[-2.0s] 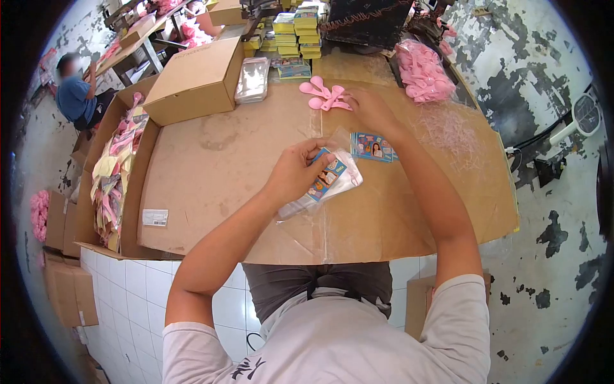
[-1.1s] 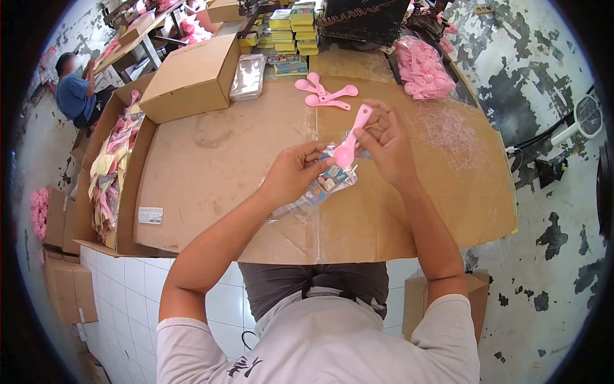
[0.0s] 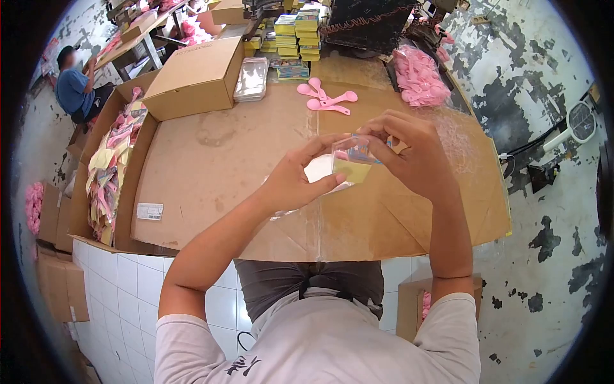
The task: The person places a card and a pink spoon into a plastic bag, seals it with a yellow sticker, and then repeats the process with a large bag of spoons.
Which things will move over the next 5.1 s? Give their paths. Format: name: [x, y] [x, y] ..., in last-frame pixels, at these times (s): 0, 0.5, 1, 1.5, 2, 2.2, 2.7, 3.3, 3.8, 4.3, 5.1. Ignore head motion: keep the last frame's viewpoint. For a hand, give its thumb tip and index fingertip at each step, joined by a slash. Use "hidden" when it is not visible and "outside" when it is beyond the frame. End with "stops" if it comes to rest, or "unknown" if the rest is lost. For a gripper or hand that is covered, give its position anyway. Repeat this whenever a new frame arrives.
pink plastic spoon: [346, 156] [341, 173] [337, 186] [333, 198] [341, 190] [338, 195] [341, 197] [340, 199] [316, 206] hidden hidden
blue picture card with yellow back: [352, 170] [331, 188] [331, 180] [332, 178] [342, 172] [341, 173] [344, 176] [343, 175] [317, 178] hidden hidden
blue picture card with yellow back: [371, 148] [371, 148] [371, 148] [371, 148] [371, 148] [371, 148] [371, 148] [371, 148] [371, 148] [372, 146] [353, 173]
clear plastic bag: [352, 162] [332, 180] [331, 174] [332, 171] [342, 169] [341, 172] [344, 176] [343, 176] [317, 179] hidden hidden
left hand: [339, 172]/[346, 138] [333, 161]/[334, 139] [330, 152]/[334, 138] [327, 147]/[327, 133] [331, 151]/[336, 145] [329, 151]/[334, 146] [331, 153]/[337, 148] [329, 156]/[336, 147] [300, 174]/[300, 163] [249, 148]/[250, 134] [320, 160]/[318, 158]
right hand: [369, 141]/[367, 133] [344, 148]/[345, 135] [418, 124]/[413, 130] [416, 129]/[416, 111] [354, 153]/[347, 143] [356, 153]/[350, 146] [358, 157]/[353, 153] [359, 154]/[353, 142] [355, 167]/[350, 155] [378, 148]/[381, 136] [365, 164]/[362, 161]

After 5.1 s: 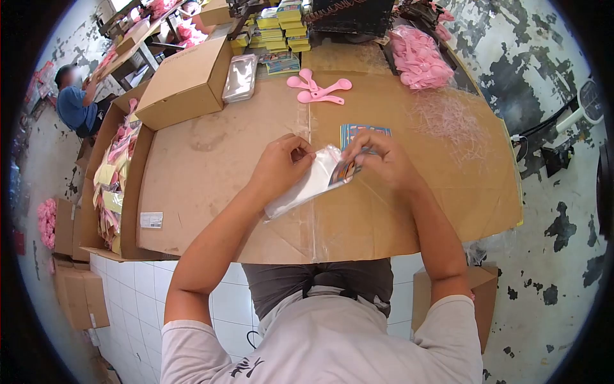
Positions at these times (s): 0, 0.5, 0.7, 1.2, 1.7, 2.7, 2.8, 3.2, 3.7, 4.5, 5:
pink plastic spoon: [320, 98] [320, 98] [320, 98] [320, 98] [318, 98] [314, 179] [312, 180] [334, 171] [325, 169] [299, 216] [320, 207]
blue picture card with yellow back: [344, 169] [353, 143] [354, 136] [330, 159] [306, 171] [315, 187] [313, 187] [328, 178] [317, 187] [305, 198] [316, 186]
clear plastic bag: [305, 182] [298, 175] [298, 184] [307, 185] [303, 175] [310, 186] [309, 185] [329, 172] [318, 155] [308, 189] [316, 177]
left hand: [311, 157]/[309, 154] [309, 142]/[301, 120] [317, 155]/[306, 126] [326, 163]/[324, 135] [312, 149]/[311, 135] [323, 159]/[329, 151] [322, 161]/[330, 151] [313, 150]/[324, 129] [326, 167]/[329, 136] [319, 162]/[317, 141] [315, 147]/[319, 134]
right hand: [357, 159]/[353, 155] [361, 138]/[359, 132] [363, 132]/[360, 122] [343, 142]/[340, 133] [332, 104]/[328, 94] [332, 157]/[315, 122] [344, 147]/[326, 111] [351, 157]/[346, 147] [336, 146]/[334, 138] [321, 132]/[320, 121] [450, 115]/[451, 99]

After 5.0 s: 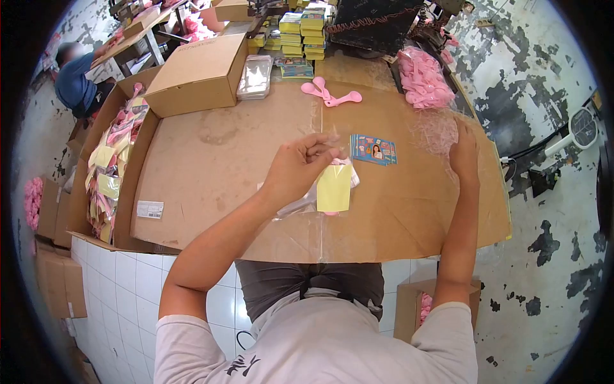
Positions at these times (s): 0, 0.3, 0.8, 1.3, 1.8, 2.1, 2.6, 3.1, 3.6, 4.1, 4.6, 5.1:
pink plastic spoon: [331, 208] [338, 206] [347, 201] [354, 200] [351, 194] [326, 193] hidden hidden hidden hidden hidden hidden
blue picture card with yellow back: [334, 187] [336, 185] [344, 182] [348, 183] [345, 174] [317, 166] hidden hidden hidden hidden hidden hidden
blue picture card with yellow back: [375, 150] [375, 150] [375, 150] [375, 150] [375, 150] [375, 150] [375, 148] [361, 157] [338, 184] [361, 146] [342, 167] [313, 181]
clear plastic bag: [334, 180] [336, 179] [344, 180] [349, 182] [345, 174] [317, 167] hidden hidden hidden hidden hidden hidden
left hand: [335, 151]/[338, 140] [335, 149]/[338, 145] [335, 156]/[339, 152] [333, 166]/[341, 157] [337, 156]/[339, 143] [301, 166]/[302, 161] [277, 157]/[276, 142] [317, 166]/[313, 161] [309, 151]/[309, 148] [326, 154]/[318, 133] [337, 166]/[338, 148] [324, 150]/[323, 138]
right hand: [450, 134]/[453, 120] [366, 156]/[362, 141] [359, 159]/[353, 154] [366, 162]/[360, 160] [357, 175]/[349, 155] [373, 148]/[371, 140] [386, 147]/[387, 137] [372, 149]/[370, 145] [349, 176]/[349, 173] [372, 142]/[370, 135] [353, 154]/[351, 144] [342, 144]/[335, 141]

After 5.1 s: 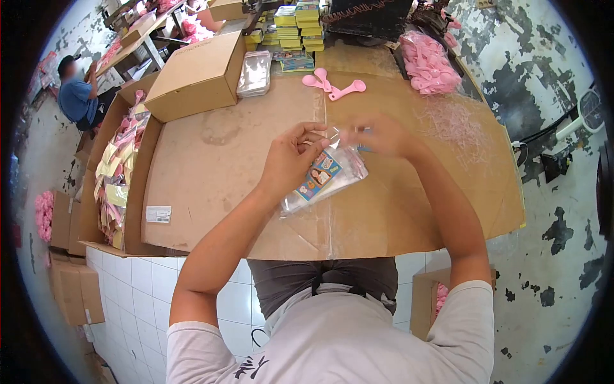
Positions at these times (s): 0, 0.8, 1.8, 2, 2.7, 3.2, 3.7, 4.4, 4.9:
pink plastic spoon: [347, 90] [373, 124] [334, 180] [364, 150] [341, 161] [335, 158] [331, 154] [334, 154] [341, 155]
blue picture card with yellow back: [319, 177] [333, 182] [334, 185] [363, 156] [327, 190] [320, 186] [324, 181] [333, 178] [344, 177]
clear plastic bag: [317, 177] [329, 182] [334, 179] [365, 148] [332, 179] [326, 177] [326, 171] [332, 171] [340, 172]
left hand: [327, 144]/[326, 131] [341, 158]/[340, 133] [336, 149]/[343, 139] [332, 145]/[335, 124] [337, 149]/[338, 129] [337, 154]/[336, 132] [330, 140]/[330, 125] [317, 127]/[318, 120] [296, 112]/[306, 108]
right hand: [346, 136]/[339, 134] [376, 115]/[381, 91] [356, 151]/[349, 147] [377, 130]/[377, 122] [350, 138]/[351, 125] [362, 118]/[366, 108] [480, 129]/[480, 112] [338, 155]/[338, 145] [351, 154]/[346, 145]

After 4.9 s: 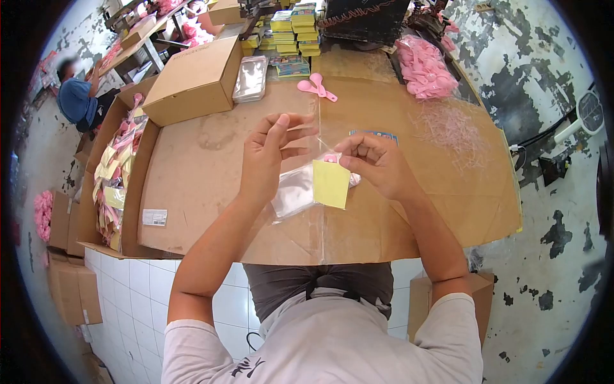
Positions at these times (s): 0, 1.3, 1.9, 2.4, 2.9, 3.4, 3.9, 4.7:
pink plastic spoon: [332, 161] [338, 200] [337, 189] [171, 98] hidden hidden hidden hidden
blue picture card with yellow back: [331, 184] [341, 180] [338, 168] [154, 109] hidden hidden hidden hidden
blue picture card with yellow back: [376, 138] [376, 138] [376, 138] [376, 138] [381, 144] [371, 142] [344, 167] [299, 178]
clear plastic bag: [331, 179] [341, 179] [338, 167] [158, 108] hidden hidden hidden hidden
clear plastic bag: hidden hidden hidden [316, 183] [316, 183] [317, 184] [316, 190] [302, 179]
left hand: [287, 119]/[297, 114] [315, 155]/[327, 150] [318, 145]/[321, 134] [149, 140]/[155, 123] [318, 167]/[315, 156] [320, 155]/[317, 149] [329, 164]/[328, 142] [314, 149]/[312, 134]
right hand: [342, 161]/[337, 151] [356, 157]/[350, 153] [348, 167]/[341, 145] [376, 137]/[377, 125] [384, 140]/[386, 130] [375, 133]/[374, 127] [350, 157]/[345, 150] [319, 95]/[312, 83]

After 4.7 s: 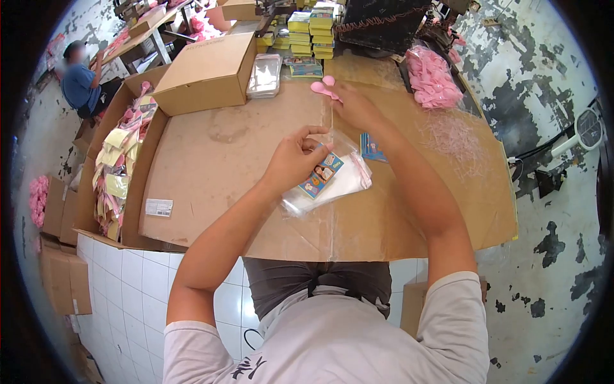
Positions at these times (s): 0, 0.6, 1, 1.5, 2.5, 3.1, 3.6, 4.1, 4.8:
pink plastic spoon: [331, 84] [377, 133] [349, 158] [350, 174] [330, 198] [338, 198] [345, 196] [358, 193] [360, 197]
blue picture card with yellow back: [320, 174] [338, 165] [353, 173] [387, 178] [346, 185] [340, 180] [366, 179] [385, 168] [387, 171]
clear plastic bag: [318, 176] [329, 169] [336, 178] [353, 173] [343, 178] [341, 168] [348, 171] [358, 170] [359, 175]
left hand: [330, 148]/[327, 134] [340, 151]/[339, 135] [343, 155]/[346, 145] [345, 152]/[350, 134] [341, 155]/[345, 132] [335, 144]/[337, 123] [339, 142]/[340, 129] [342, 151]/[345, 144] [345, 160]/[346, 149]
right hand: [334, 97]/[328, 85] [400, 119]/[393, 115] [374, 142]/[372, 128] [378, 143]/[375, 136] [355, 144]/[356, 131] [447, 131]/[448, 116] [360, 164]/[352, 150] [373, 154]/[366, 149] [372, 161]/[367, 150]

